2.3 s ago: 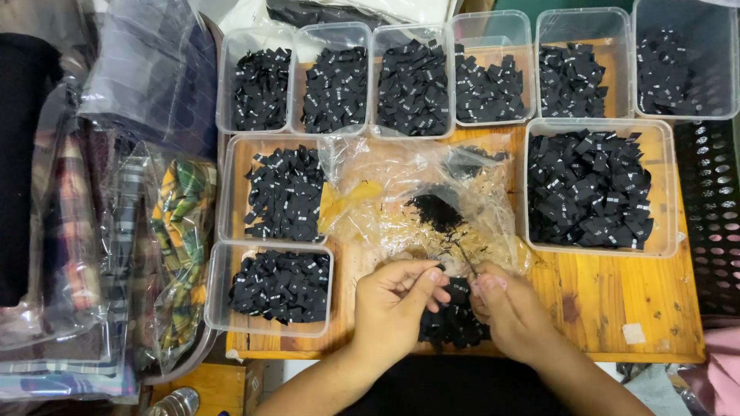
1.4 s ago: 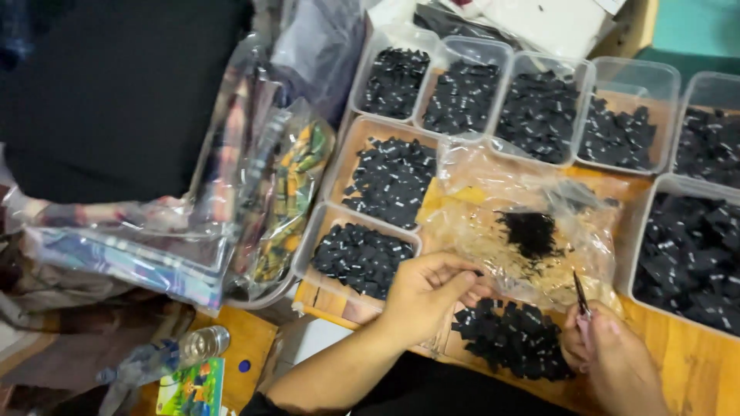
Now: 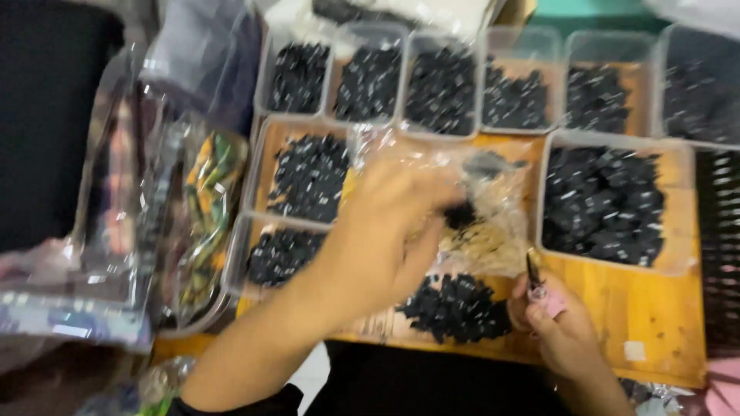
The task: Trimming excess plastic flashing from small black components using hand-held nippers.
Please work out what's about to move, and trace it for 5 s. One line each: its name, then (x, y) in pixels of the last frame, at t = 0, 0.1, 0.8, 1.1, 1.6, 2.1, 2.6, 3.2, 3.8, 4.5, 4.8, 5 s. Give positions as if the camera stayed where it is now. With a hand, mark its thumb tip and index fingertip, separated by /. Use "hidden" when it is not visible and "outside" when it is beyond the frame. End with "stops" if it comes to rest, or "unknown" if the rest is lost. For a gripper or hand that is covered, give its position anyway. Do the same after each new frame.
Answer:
pink-handled nippers: (538, 291) (530, 296) (529, 290) (528, 288) (525, 286) (506, 290) (508, 287) (503, 293) (500, 287) (512, 270) (502, 269) (481, 277)
small black label: hidden hidden hidden hidden hidden hidden hidden (463, 302) (472, 278) (472, 270) (464, 259) (456, 254)
left hand: (434, 218)/(463, 197) (421, 287)/(445, 273) (467, 298)/(469, 281) (467, 299)/(457, 283) (464, 295)/(467, 292) (462, 301)/(463, 303) (467, 311)/(469, 294) (455, 312)/(460, 306) (465, 282)/(470, 269) (472, 280)/(473, 258) (461, 267)/(464, 261) (454, 259)/(456, 256)
right hand: (532, 310)/(516, 297) (516, 312)/(508, 301) (507, 303)/(504, 299) (505, 303)/(502, 298) (498, 298)/(501, 297) (479, 306)/(481, 295) (482, 299)/(484, 298) (477, 304)/(479, 298) (471, 292)/(472, 274) (478, 275)/(478, 272) (504, 271)/(475, 277) (484, 282)/(472, 296)

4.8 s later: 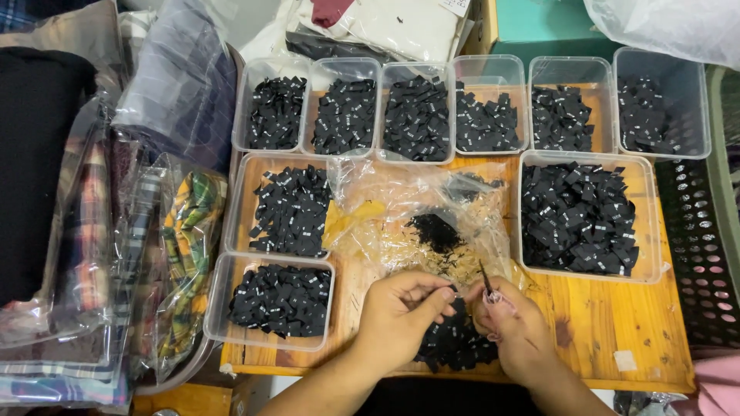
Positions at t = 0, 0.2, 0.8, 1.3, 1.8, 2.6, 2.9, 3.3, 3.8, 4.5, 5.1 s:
pink-handled nippers: (491, 296) (472, 305) (464, 305) (462, 302) (476, 293) (487, 298) (486, 300) (481, 296) (489, 289) (491, 294) (461, 310)
small black label: (453, 288) (445, 283) (441, 282) (439, 279) (441, 274) (447, 297) (447, 296) (448, 303) (452, 293) (453, 295) (437, 285)
left hand: (451, 296)/(454, 289) (443, 288)/(445, 285) (440, 288)/(440, 286) (437, 283)/(439, 284) (440, 285)/(441, 272) (449, 303)/(455, 282) (447, 300)/(450, 271) (448, 314)/(445, 255) (452, 301)/(452, 284) (457, 301)/(456, 287) (436, 289)/(436, 286)
right hand: (493, 298)/(466, 304) (475, 310)/(464, 324) (463, 312)/(456, 317) (463, 309)/(456, 312) (476, 294)/(470, 318) (464, 307)/(459, 291) (463, 309)/(458, 300) (459, 308)/(455, 297) (458, 296)/(458, 303) (459, 298)/(462, 301) (462, 317)/(450, 318)

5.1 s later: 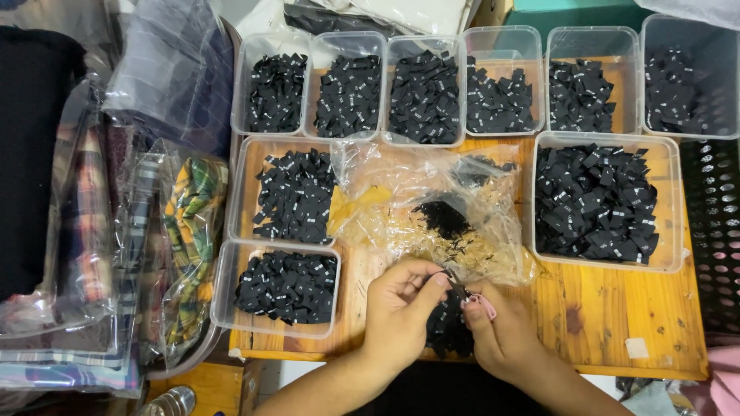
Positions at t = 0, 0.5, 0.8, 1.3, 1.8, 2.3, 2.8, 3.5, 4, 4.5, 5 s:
right hand: (471, 306)/(458, 305) (470, 303)/(459, 302) (470, 301)/(460, 301) (467, 297)/(459, 300) (474, 290)/(473, 313) (465, 292)/(462, 307) (463, 295)/(458, 306) (463, 296)/(453, 302) (464, 295)/(454, 300) (465, 296)/(456, 302) (462, 294)/(461, 304)

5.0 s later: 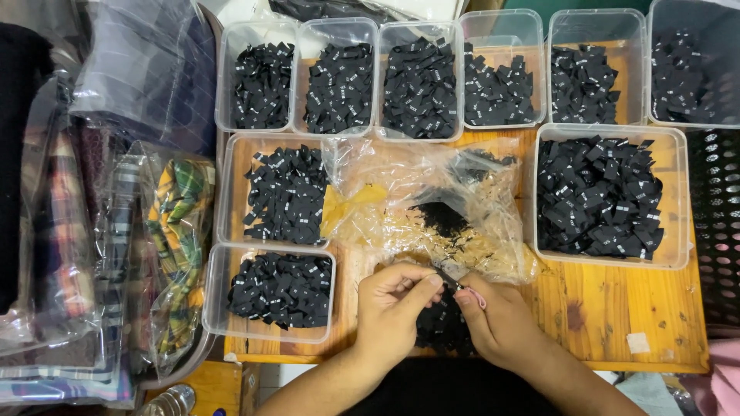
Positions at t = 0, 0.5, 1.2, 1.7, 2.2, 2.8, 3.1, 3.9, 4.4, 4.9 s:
pink-handled nippers: (464, 289) (492, 277) (525, 289) (554, 311) (555, 310) (544, 297) (546, 302) (536, 291) (541, 302) (556, 304)
small black label: (439, 273) (437, 266) (440, 265) (451, 246) (453, 245) hidden hidden hidden hidden hidden
left hand: (439, 279)/(440, 279) (431, 272)/(438, 261) (432, 275)/(442, 262) (451, 261)/(455, 236) (449, 257)/(440, 228) (312, 131)/(315, 112) (298, 121)/(311, 97) (298, 161)/(307, 129) (427, 287)/(428, 277) (419, 301)/(417, 296)
right hand: (462, 294)/(460, 304) (498, 278)/(485, 304) (531, 289)/(513, 312) (569, 321)/(533, 323) (565, 316)/(531, 322) (561, 312)/(527, 303) (553, 309)/(527, 311) (535, 294)/(529, 292) (552, 311)/(526, 311) (570, 316)/(533, 305)

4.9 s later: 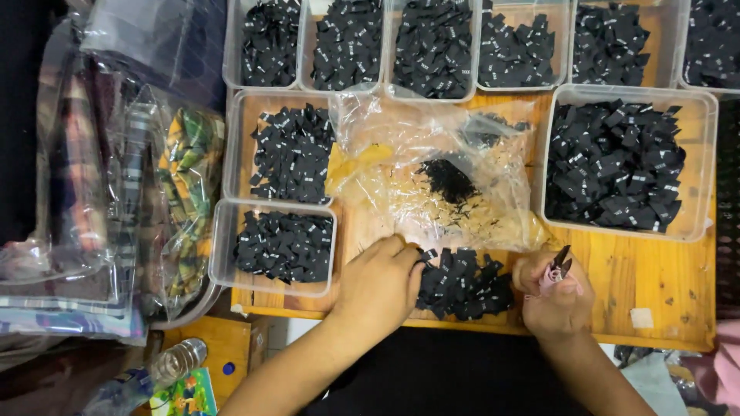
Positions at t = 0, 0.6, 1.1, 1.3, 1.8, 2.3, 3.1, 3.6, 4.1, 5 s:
pink-handled nippers: (555, 273) (550, 271) (516, 267) (488, 269) (498, 259) (494, 256) (478, 254) (478, 252) (482, 248) (481, 254)
small black label: hidden hidden (442, 270) (447, 273) (456, 269) (457, 264) (450, 228) (452, 225) (451, 223) (454, 231)
left hand: (416, 265)/(415, 261) (417, 262)/(422, 262) (440, 274)/(434, 274) (440, 274)/(435, 274) (446, 291)/(452, 275) (460, 269)/(467, 256) (449, 234)/(452, 231) (450, 231)/(452, 229) (449, 228)/(449, 227) (451, 238)/(453, 235)
right hand: (567, 284)/(532, 275) (560, 281)/(528, 276) (502, 273)/(485, 267) (466, 281)/(462, 267) (470, 271)/(471, 279) (469, 267)/(468, 272) (477, 263)/(470, 270) (476, 259)/(470, 265) (484, 253)/(480, 274) (479, 260)/(474, 268)

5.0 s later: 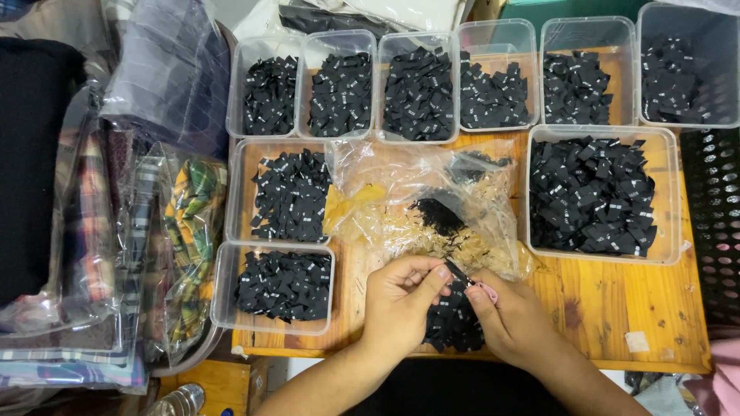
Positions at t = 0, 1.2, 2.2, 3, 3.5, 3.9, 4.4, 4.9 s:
left hand: (445, 271)/(447, 268) (450, 271)/(451, 254) (453, 276)/(454, 256) (443, 273)/(444, 248) (443, 268)/(441, 248) (443, 272)/(436, 245) (443, 270)/(425, 237) (440, 269)/(419, 234)
right hand: (474, 291)/(470, 299) (488, 281)/(479, 300) (489, 289)/(462, 264) (486, 290)/(467, 299) (477, 296)/(468, 309) (474, 297)/(465, 301) (472, 292)/(463, 296) (468, 292)/(464, 301)

